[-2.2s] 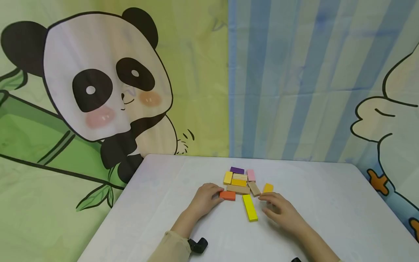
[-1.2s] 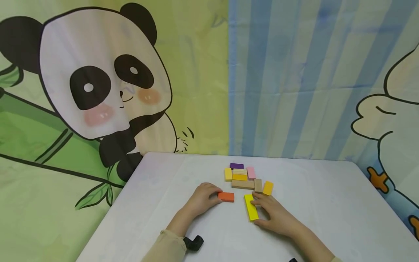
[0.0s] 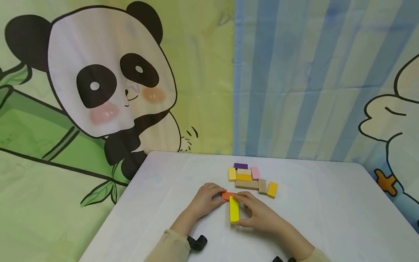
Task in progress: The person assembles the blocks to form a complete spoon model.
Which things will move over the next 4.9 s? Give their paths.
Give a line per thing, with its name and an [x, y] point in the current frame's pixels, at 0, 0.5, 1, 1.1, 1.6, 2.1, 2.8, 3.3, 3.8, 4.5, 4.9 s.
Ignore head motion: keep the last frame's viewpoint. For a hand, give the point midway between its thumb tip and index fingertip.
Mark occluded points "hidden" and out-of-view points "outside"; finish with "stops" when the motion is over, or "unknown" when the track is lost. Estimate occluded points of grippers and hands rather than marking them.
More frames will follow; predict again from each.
light orange block: [272, 190] [272, 190] [272, 190] [272, 190] [272, 190] [272, 189] [271, 186] [251, 194] [231, 219] [229, 231] [228, 232]
left hand: [225, 197] [225, 197] [224, 195] [225, 195] [231, 202] [231, 203] [231, 200] unknown
right hand: [231, 210] [226, 215] [227, 216] [227, 216] [255, 188] [271, 188] [270, 187] [248, 195] [228, 219] [225, 235] [224, 235]

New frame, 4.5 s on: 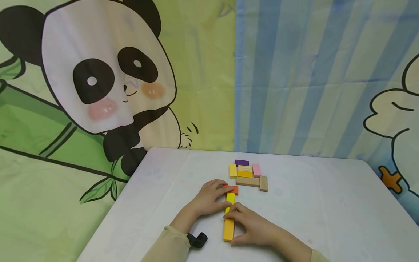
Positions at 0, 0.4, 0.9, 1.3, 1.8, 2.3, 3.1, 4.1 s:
short brown wooden block: [264, 183] [264, 183] [264, 183] [264, 183] [263, 184] [264, 185] [248, 196] [228, 249]
right hand: [225, 233] [225, 233] [235, 208] [260, 182] [262, 186] [263, 186] [245, 196] [225, 251]

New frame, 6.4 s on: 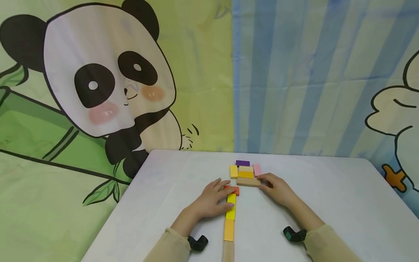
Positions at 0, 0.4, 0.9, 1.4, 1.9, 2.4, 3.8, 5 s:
long brown wooden block: [249, 182] [249, 182] [249, 182] [238, 181] [233, 183] stops
golden yellow block: [245, 175] [245, 175] [245, 175] [245, 175] [245, 175] [243, 175] [260, 178] [257, 179]
left hand: [233, 198] [232, 219] [232, 222] unknown
right hand: [256, 183] [256, 183] [256, 183] [246, 181] [239, 184] [241, 177] [258, 180] [255, 180]

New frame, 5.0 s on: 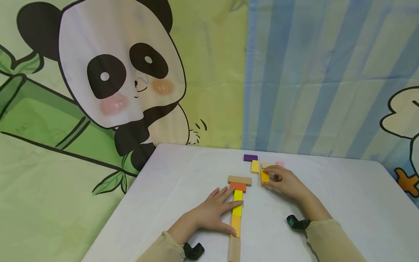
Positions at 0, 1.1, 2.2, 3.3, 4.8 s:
golden yellow block: [265, 177] [232, 168] stops
right hand: [263, 178] [229, 169] [245, 163] [256, 172] [278, 169]

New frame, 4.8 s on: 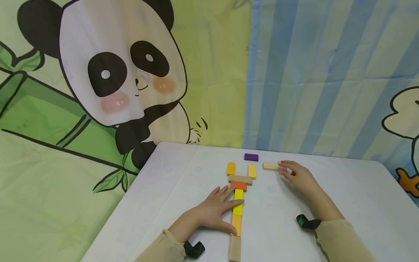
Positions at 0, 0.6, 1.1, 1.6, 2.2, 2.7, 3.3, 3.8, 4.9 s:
pink block: [282, 169] [283, 171] [285, 170] [286, 165] [249, 162] [242, 171] stops
right hand: [279, 169] [283, 170] [285, 171] [289, 167] [251, 164] [242, 171] [242, 174] [261, 161] [272, 166]

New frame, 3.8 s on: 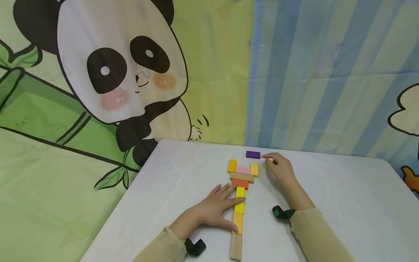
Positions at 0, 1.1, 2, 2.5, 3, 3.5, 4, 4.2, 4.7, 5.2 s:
pale cream wooden block: hidden [272, 164] [249, 159] [243, 163] stops
purple block: [253, 155] [253, 155] [253, 155] [253, 155] [253, 155] [253, 155] [253, 155] [253, 154] [251, 154] [245, 157]
right hand: [263, 159] [274, 164] [251, 160] [245, 163] [244, 164] [245, 165] [256, 154] [257, 153] [255, 155] [248, 158]

